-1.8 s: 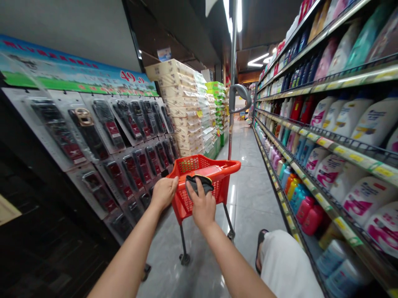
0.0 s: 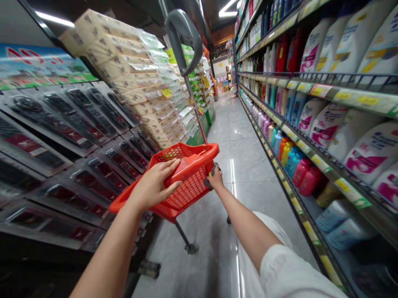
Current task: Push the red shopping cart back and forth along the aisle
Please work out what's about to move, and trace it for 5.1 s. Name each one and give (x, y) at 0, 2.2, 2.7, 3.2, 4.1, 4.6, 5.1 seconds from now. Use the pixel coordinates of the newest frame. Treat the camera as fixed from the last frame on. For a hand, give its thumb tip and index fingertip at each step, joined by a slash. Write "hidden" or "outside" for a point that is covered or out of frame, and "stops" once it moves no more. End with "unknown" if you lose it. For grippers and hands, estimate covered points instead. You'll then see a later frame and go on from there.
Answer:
small red shopping cart: (183, 178) (183, 176) (183, 177) (181, 178) (189, 174) (191, 169) (193, 173)
grey and yellow cleaning cloth: (212, 175) hidden (214, 173) (214, 174) (213, 170) (217, 185) (199, 210)
left hand: (181, 183)/(182, 161) (188, 178)/(178, 162) (193, 176)/(180, 161) (180, 187)/(183, 165) (197, 178)/(195, 158) (197, 178)/(195, 158) (200, 178)/(197, 158)

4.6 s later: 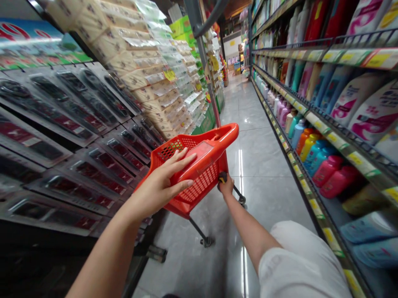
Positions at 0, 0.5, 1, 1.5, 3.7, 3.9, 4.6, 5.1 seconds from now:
small red shopping cart: (190, 171) (192, 175) (190, 176) (197, 170) (192, 179) (190, 179) (180, 182) (177, 182)
grey and yellow cleaning cloth: (223, 180) (203, 206) (219, 165) hidden (173, 209) (167, 213) (237, 146) (223, 148)
left hand: (196, 183)/(196, 155) (201, 184)/(198, 155) (202, 180)/(200, 153) (215, 162)/(213, 145) (160, 177)/(179, 178) (156, 181)/(176, 178) (157, 180)/(173, 174) (167, 176)/(181, 178)
right hand: (220, 182)/(223, 173) (200, 205)/(201, 196) (215, 163)/(218, 157) unknown

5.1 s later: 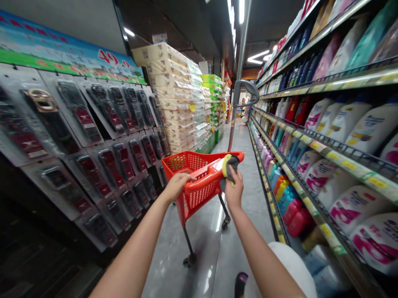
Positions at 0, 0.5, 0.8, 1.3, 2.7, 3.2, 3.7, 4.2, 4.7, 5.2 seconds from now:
small red shopping cart: (195, 182) (188, 186) (186, 188) (186, 189) (191, 188) stops
grey and yellow cleaning cloth: (229, 168) (211, 181) (216, 175) (237, 149) (237, 158) (233, 167) (223, 178) (212, 184) (229, 186) (237, 185)
left hand: (192, 176)/(197, 181) (184, 167)/(199, 174) (181, 167)/(199, 176) (176, 168)/(195, 179) (190, 171)/(205, 183) (185, 169)/(204, 179) (190, 167)/(205, 177) (186, 173)/(194, 178) (204, 183)/(209, 181) (206, 183)/(211, 177)
right hand: (227, 181)/(227, 166) (207, 198)/(214, 178) (216, 192)/(216, 170) (245, 160)/(237, 154) (234, 158)/(234, 154) (231, 169)/(233, 161) (220, 182)/(219, 175) (209, 191)/(205, 185) (225, 193)/(221, 189) (232, 191)/(229, 183)

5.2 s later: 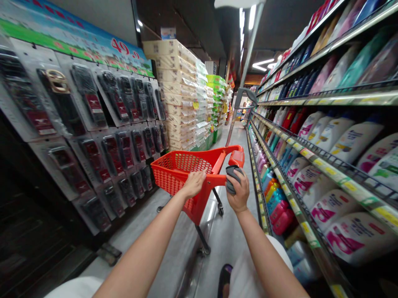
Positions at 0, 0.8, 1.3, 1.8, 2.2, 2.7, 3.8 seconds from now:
small red shopping cart: (192, 180) (190, 183) (187, 186) (188, 188) (184, 196) (186, 206) (186, 216)
grey and yellow cleaning cloth: (233, 178) (242, 170) (215, 177) (230, 171) (226, 174) (227, 169) (220, 170)
left hand: (204, 175)/(209, 170) (194, 181)/(195, 176) (195, 184)/(196, 187) (201, 191)/(201, 187) (201, 208)/(198, 210) (211, 219)/(220, 197) (155, 178)/(147, 169)
right hand: (228, 183)/(226, 176) (239, 171)/(238, 168) (210, 187)/(204, 182) (227, 178)/(222, 173) (223, 180)/(219, 176) (226, 178)/(220, 172) (221, 179)/(216, 168)

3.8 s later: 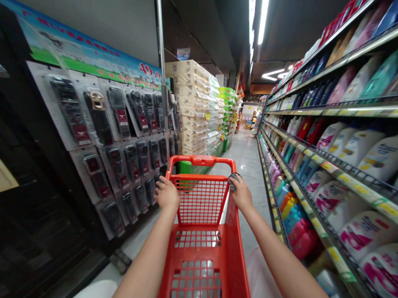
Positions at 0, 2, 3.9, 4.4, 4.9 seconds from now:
small red shopping cart: (200, 228) (198, 216) (199, 217) (197, 216) (198, 220)
grey and yellow cleaning cloth: (234, 180) hidden (191, 160) (180, 159) (209, 167)
left hand: (171, 187)/(164, 177) (164, 190)/(161, 185) (165, 194)/(163, 185) stops

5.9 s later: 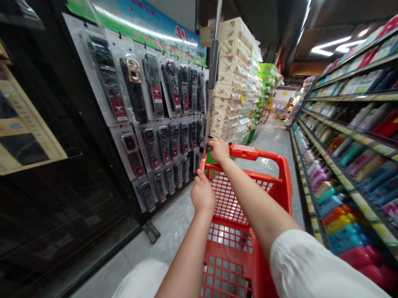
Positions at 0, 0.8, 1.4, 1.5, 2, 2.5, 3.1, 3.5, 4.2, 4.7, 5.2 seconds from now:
small red shopping cart: (238, 222) (224, 225) (213, 227) (212, 227) (204, 227) (211, 228) (211, 226) (209, 224) (210, 226) (209, 227) (212, 228)
grey and yellow cleaning cloth: (210, 147) (188, 167) (186, 171) (196, 161) (176, 167) (213, 171) (215, 146) (183, 146) (218, 152) (248, 156) (249, 174)
left hand: (201, 183)/(197, 171) (185, 187)/(185, 183) (176, 191)/(166, 179) (175, 191)/(169, 180) (166, 191)/(163, 180) (172, 188)/(169, 179) (171, 192)/(168, 179) (169, 194)/(167, 180) (172, 189)/(168, 178) (172, 189)/(169, 178) (176, 188)/(173, 178)
right hand: (213, 148)/(205, 144) (193, 172)/(184, 165) (193, 176)/(184, 168) (203, 172)/(195, 161) (178, 170)/(174, 166) (217, 173)/(212, 169) (222, 149)/(218, 142) (186, 148)/(179, 143) (226, 161)/(214, 156) (248, 159)/(248, 163) (249, 164)/(247, 163)

